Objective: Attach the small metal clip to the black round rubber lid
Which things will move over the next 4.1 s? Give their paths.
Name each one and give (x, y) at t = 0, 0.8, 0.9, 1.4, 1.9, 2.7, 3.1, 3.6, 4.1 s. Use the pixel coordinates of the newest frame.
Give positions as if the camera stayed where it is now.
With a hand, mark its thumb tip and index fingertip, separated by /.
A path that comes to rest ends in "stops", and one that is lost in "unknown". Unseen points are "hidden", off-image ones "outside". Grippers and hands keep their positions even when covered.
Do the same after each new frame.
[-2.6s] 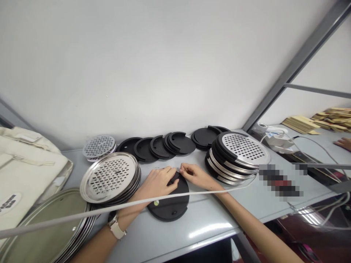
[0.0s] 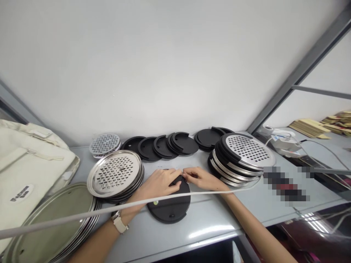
left hand: (180, 183)/(180, 179) (181, 182)/(184, 178) (181, 182)/(184, 179) (180, 182)/(184, 175) (180, 183)/(185, 175) (181, 184)/(186, 177) (181, 184)/(185, 177) (180, 184)/(185, 175) (179, 182)/(187, 174)

